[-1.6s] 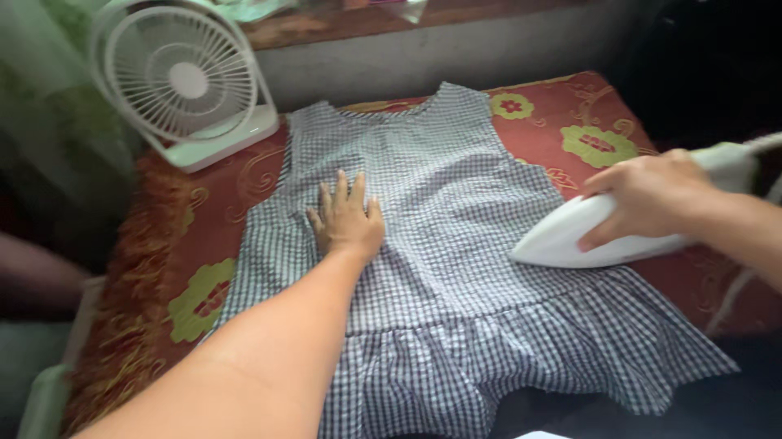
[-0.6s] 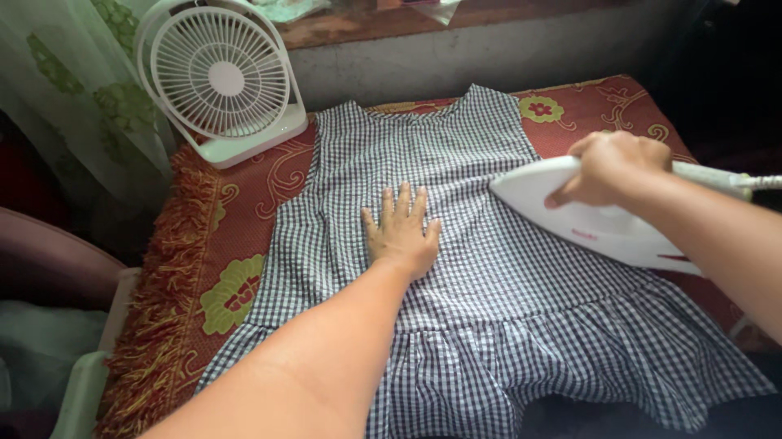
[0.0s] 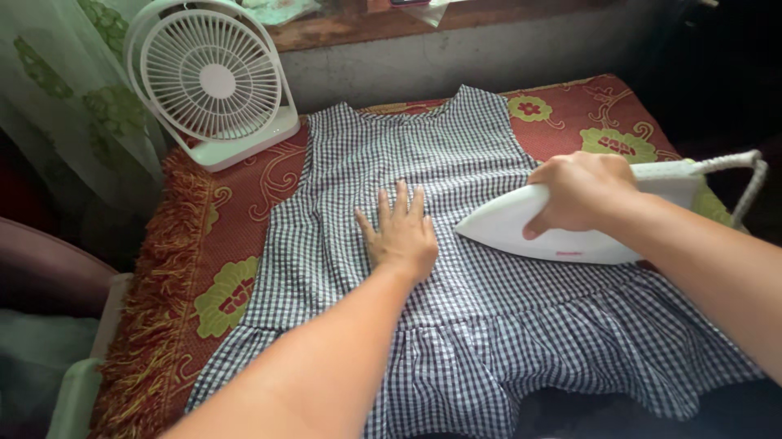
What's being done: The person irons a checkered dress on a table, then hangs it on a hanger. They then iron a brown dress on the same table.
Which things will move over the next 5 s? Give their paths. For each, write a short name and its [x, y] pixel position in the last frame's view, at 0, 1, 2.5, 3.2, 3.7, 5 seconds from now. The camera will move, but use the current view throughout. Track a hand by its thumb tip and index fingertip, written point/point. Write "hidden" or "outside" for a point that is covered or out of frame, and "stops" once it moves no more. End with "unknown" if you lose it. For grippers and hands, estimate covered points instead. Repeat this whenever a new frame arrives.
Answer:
white clothes iron: [577, 222] [522, 230] [465, 230] [518, 218] [706, 226] [624, 62]
checkered sleeveless dress: [446, 268] [446, 268] [446, 268] [446, 268] [446, 268] [514, 206]
left hand: [426, 220]/[413, 187] [335, 225]/[323, 196] [257, 206]/[237, 207] [361, 192]/[349, 166] [479, 176]/[470, 148] [447, 140]/[445, 106]
right hand: [531, 249]/[533, 198] [459, 231]/[483, 180] [410, 244]/[424, 194] [468, 236]/[482, 192] [641, 223]/[665, 181] [615, 116]/[649, 96]

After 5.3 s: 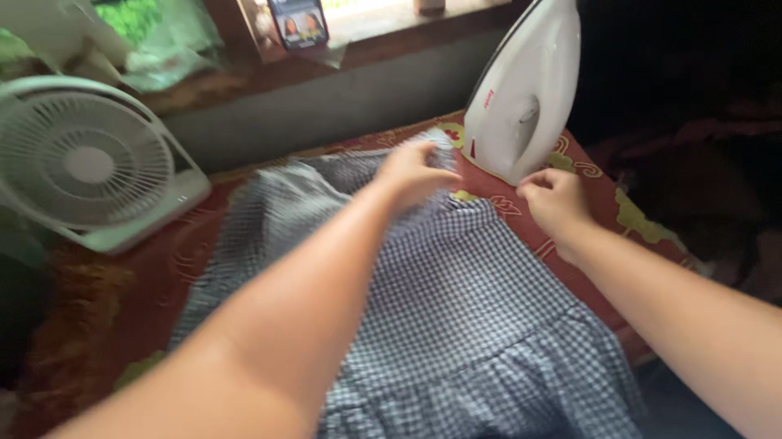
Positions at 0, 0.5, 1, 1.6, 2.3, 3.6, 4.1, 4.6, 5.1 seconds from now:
checkered sleeveless dress: [434, 293] [483, 293] [771, 421] outside outside [679, 253] [697, 254] [754, 270] outside
left hand: [453, 181]/[442, 156] [604, 165]/[600, 192] outside outside outside [725, 136]/[709, 92] outside outside outside
right hand: [523, 185]/[522, 186] [641, 159]/[616, 166] outside unknown

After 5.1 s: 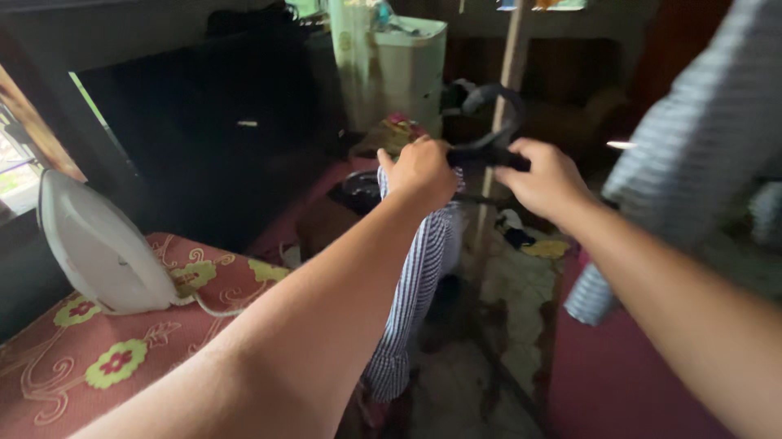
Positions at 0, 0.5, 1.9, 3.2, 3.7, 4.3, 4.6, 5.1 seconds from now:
checkered sleeveless dress: [415, 274] [559, 437] outside outside outside outside outside outside
black plastic hanger: [485, 152] [593, 210] [570, 252] outside outside outside outside outside
left hand: [440, 173]/[445, 157] [547, 222]/[523, 206] [521, 299]/[479, 266] [555, 212]/[535, 194] [559, 189]/[541, 180] [607, 135]/[585, 120] [596, 135]/[572, 111] outside
right hand: [500, 171]/[506, 157] [630, 234]/[674, 208] outside/[764, 295] outside outside outside outside outside

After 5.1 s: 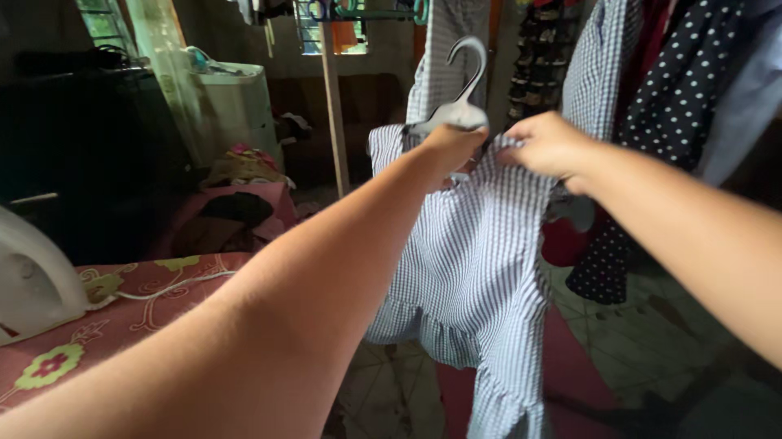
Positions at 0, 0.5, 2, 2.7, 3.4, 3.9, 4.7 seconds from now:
checkered sleeveless dress: [470, 268] [483, 280] [480, 154] [532, 122] [521, 123] [484, 161] hidden
black plastic hanger: [459, 117] [483, 124] [527, 16] outside outside hidden hidden
left hand: [484, 135]/[477, 145] [505, 135]/[489, 146] [516, 17]/[524, 26] outside/[540, 7] [540, 55]/[552, 64] [439, 118]/[443, 129] [237, 201]/[231, 196]
right hand: [500, 160]/[498, 149] [509, 171]/[501, 172] [518, 5]/[521, 11] outside [546, 47]/[564, 31] [450, 123]/[454, 113] [270, 183]/[263, 177]

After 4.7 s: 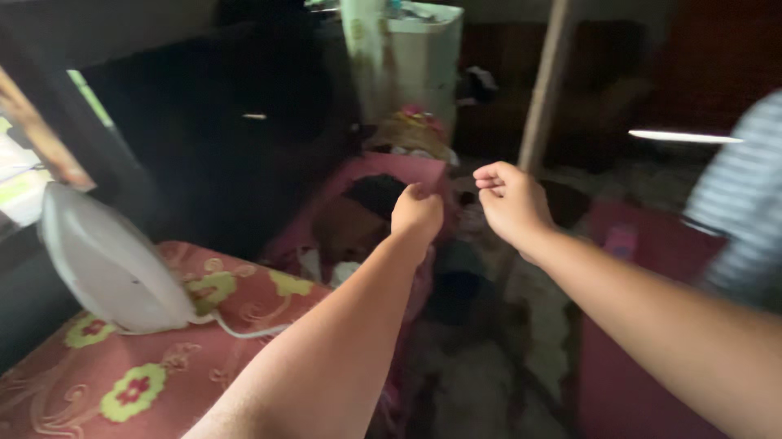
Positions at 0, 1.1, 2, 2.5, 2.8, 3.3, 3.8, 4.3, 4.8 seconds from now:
brown dress: [346, 228] [346, 228] [342, 166] [345, 159] [342, 201] [236, 342] outside hidden hidden
left hand: [434, 199]/[427, 186] [327, 218]/[317, 210] [319, 198]/[335, 207] [303, 131]/[311, 149] [257, 154]/[255, 160] [55, 344]/[80, 332] unknown
right hand: [488, 190]/[480, 177] [392, 198]/[392, 193] [365, 150]/[361, 159] [375, 154]/[369, 166] [360, 146]/[332, 170] [252, 216]/[213, 229] outside unknown

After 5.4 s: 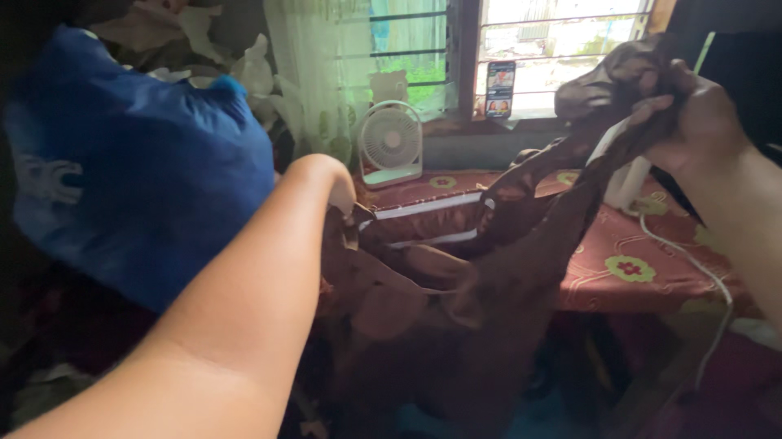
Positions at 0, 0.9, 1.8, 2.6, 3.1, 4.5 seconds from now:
brown dress: [446, 317] [540, 279] [543, 291] [555, 297] [540, 308] [446, 225]
left hand: [355, 221]/[344, 218] [498, 150]/[496, 150] [494, 98]/[497, 111] [487, 132]/[457, 130] [558, 133]/[531, 139] [415, 38]/[407, 28]
right hand: [674, 58]/[649, 58] [596, 55]/[563, 79] [712, 75]/[679, 88] [721, 71]/[694, 83] [559, 151]/[541, 135] [556, 108]/[546, 112]

